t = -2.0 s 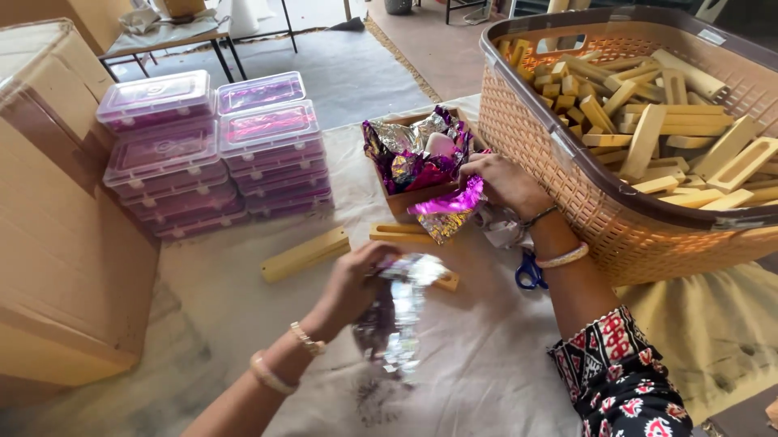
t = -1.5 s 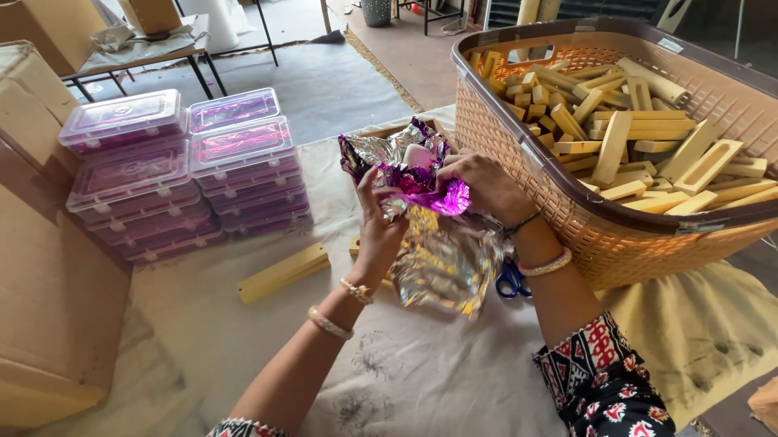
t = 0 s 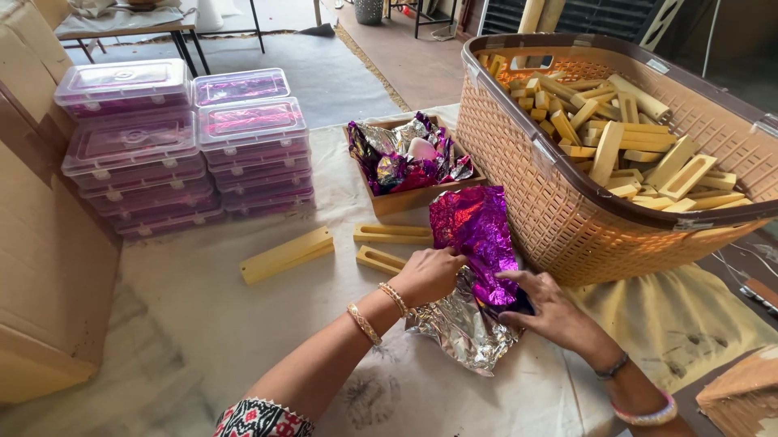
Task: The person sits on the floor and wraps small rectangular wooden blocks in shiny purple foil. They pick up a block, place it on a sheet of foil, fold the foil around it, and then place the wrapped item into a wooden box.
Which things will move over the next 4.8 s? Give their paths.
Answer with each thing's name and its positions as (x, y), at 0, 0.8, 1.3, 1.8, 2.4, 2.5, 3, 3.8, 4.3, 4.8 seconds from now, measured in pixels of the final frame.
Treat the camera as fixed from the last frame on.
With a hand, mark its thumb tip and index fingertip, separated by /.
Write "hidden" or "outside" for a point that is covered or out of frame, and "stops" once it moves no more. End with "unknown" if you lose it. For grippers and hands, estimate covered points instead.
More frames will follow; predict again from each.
silver-backed purple foil sheet: (464, 325) (469, 326) (441, 291) (351, 281) (347, 297) (357, 306) (345, 311) (331, 316) (324, 348) (331, 336)
left hand: (448, 273)/(464, 261) (449, 275)/(456, 268) (443, 235)/(448, 200) (309, 245)/(307, 241) (284, 251)/(270, 238) (308, 264)/(294, 244) (313, 270)/(310, 259) (293, 285)/(311, 281) (300, 307)/(306, 302) (293, 287)/(319, 266)
right hand: (498, 321)/(497, 276) (468, 262)/(465, 243) (441, 233)/(429, 211) (354, 237)/(355, 227) (356, 248)/(355, 242) (351, 256)/(352, 247) (379, 274)/(362, 255) (361, 264)/(380, 254) (362, 299)/(348, 268) (337, 285)/(335, 269)

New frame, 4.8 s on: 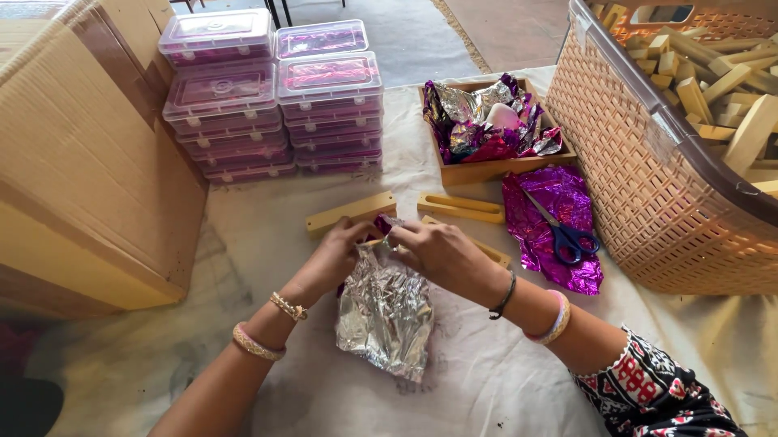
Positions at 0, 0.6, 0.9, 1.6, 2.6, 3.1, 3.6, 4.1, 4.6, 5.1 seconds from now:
silver-backed purple foil sheet: (385, 303) (404, 292) (403, 296) (408, 294) (404, 300) (409, 300) (409, 292) stops
rectangular wooden block: (351, 214) (351, 214) (351, 214) (347, 206) (394, 236) (399, 267) (398, 266) (396, 265) (391, 272) (387, 271)
left hand: (353, 251)/(380, 233) (356, 247)/(353, 226) (343, 245)/(342, 227) (325, 226)/(320, 206) (376, 264)/(366, 247) (366, 278)/(367, 257) (368, 282)/(368, 260) (373, 283)/(368, 258) (371, 246)/(366, 238) (369, 242)/(367, 238)
right hand: (397, 255)/(396, 238) (393, 290)/(384, 232) (394, 297)/(388, 250) (395, 302)/(381, 247) (419, 261)/(406, 240) (429, 241)/(405, 223) (429, 281)/(406, 250) (438, 276)/(414, 241) (438, 276)/(414, 244) (424, 279)/(398, 226)

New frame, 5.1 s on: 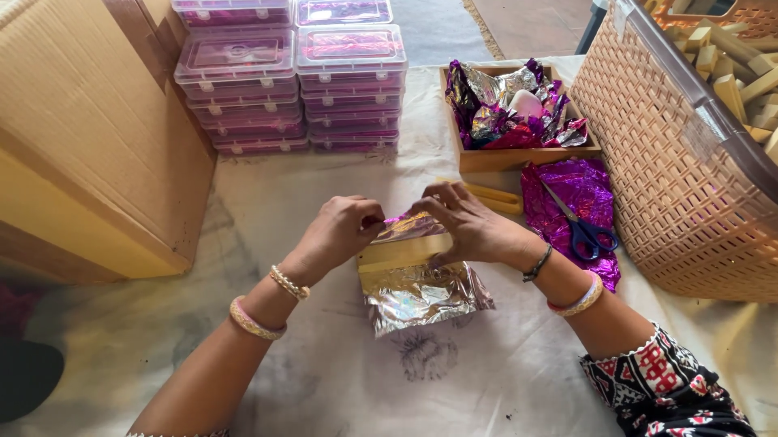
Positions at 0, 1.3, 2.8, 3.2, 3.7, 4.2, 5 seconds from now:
silver-backed purple foil sheet: (419, 279) (418, 268) (419, 263) (402, 251) (396, 240) stops
rectangular wooden block: (405, 256) (410, 265) (411, 254) (398, 239) (398, 237) stops
left hand: (383, 225)/(380, 221) (377, 265)/(378, 264) (377, 253)/(378, 252) (361, 241)/(363, 236) stops
right hand: (435, 267)/(413, 211) (446, 261)/(441, 248) (446, 255)/(435, 226) (440, 218)/(433, 211) (442, 220)/(452, 212) (443, 220)/(448, 206) (453, 215)/(457, 203)

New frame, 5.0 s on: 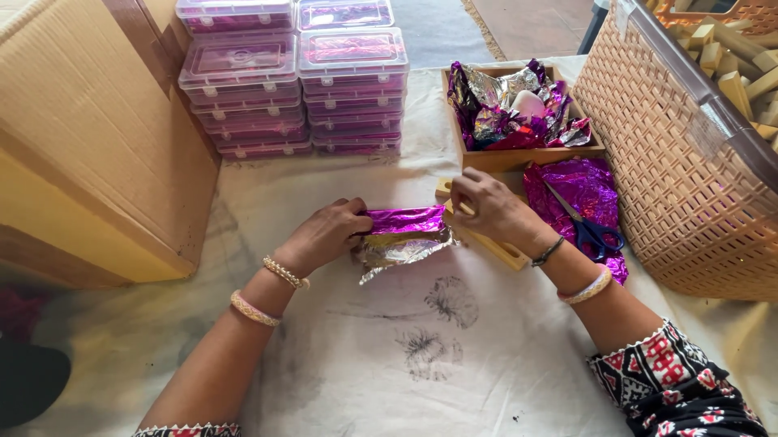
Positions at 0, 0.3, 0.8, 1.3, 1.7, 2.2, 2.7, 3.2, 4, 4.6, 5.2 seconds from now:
left hand: (359, 240)/(362, 233) (360, 236)/(364, 229) (361, 234)/(365, 222) (362, 232)/(366, 219) (361, 226)/(366, 218) (361, 231)/(368, 220) (358, 233)/(364, 225) (357, 214)/(344, 213) (382, 228)/(383, 205) stops
right hand: (454, 215)/(458, 203) (427, 237)/(424, 203) (441, 214)/(436, 202) (409, 290)/(401, 254) (410, 270)/(403, 263) (415, 230)/(410, 213) (440, 226)/(429, 216) (439, 229)/(426, 220) (435, 200)/(434, 191) (453, 207)/(456, 201) (453, 206)/(461, 199)

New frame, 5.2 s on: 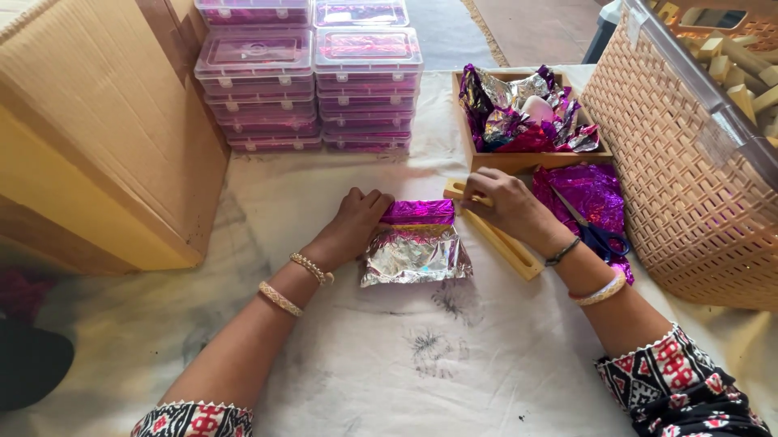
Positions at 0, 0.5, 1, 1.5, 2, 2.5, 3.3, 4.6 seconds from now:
silver-backed purple foil sheet: (416, 242) (417, 243) (413, 238) (413, 239) (414, 239) (409, 237) (413, 226) (410, 210)
left hand: (389, 227)/(391, 204) (391, 227)/(393, 204) (390, 226)/(394, 200) (382, 226)/(396, 201) (383, 228)/(395, 208) (383, 230)/(394, 210) (393, 285)/(391, 218) (367, 199)/(371, 191)
right hand: (462, 208)/(470, 201) (453, 205)/(455, 195) (445, 223)/(433, 211) (444, 223)/(432, 215) (463, 231)/(431, 224) (446, 250)/(422, 229) (443, 223)/(439, 202) (440, 213)/(455, 191)

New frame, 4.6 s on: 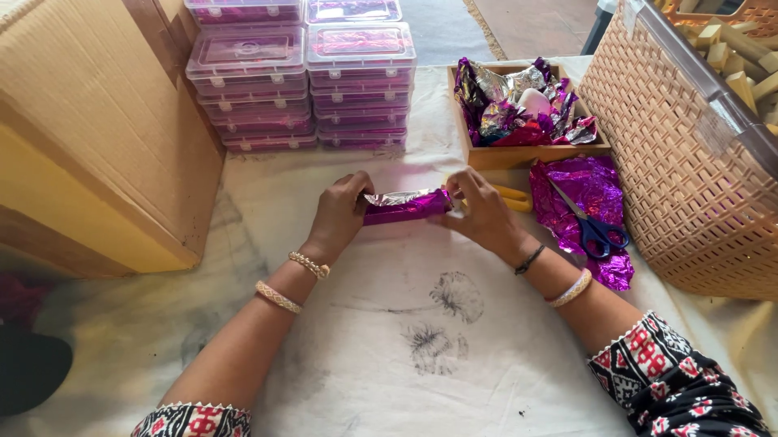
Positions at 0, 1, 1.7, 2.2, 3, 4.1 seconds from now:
right hand: (436, 209)/(450, 187) (449, 208)/(453, 194) (446, 220)/(451, 193) (474, 190)/(477, 176) (437, 197)/(446, 191) (442, 188)/(459, 176)

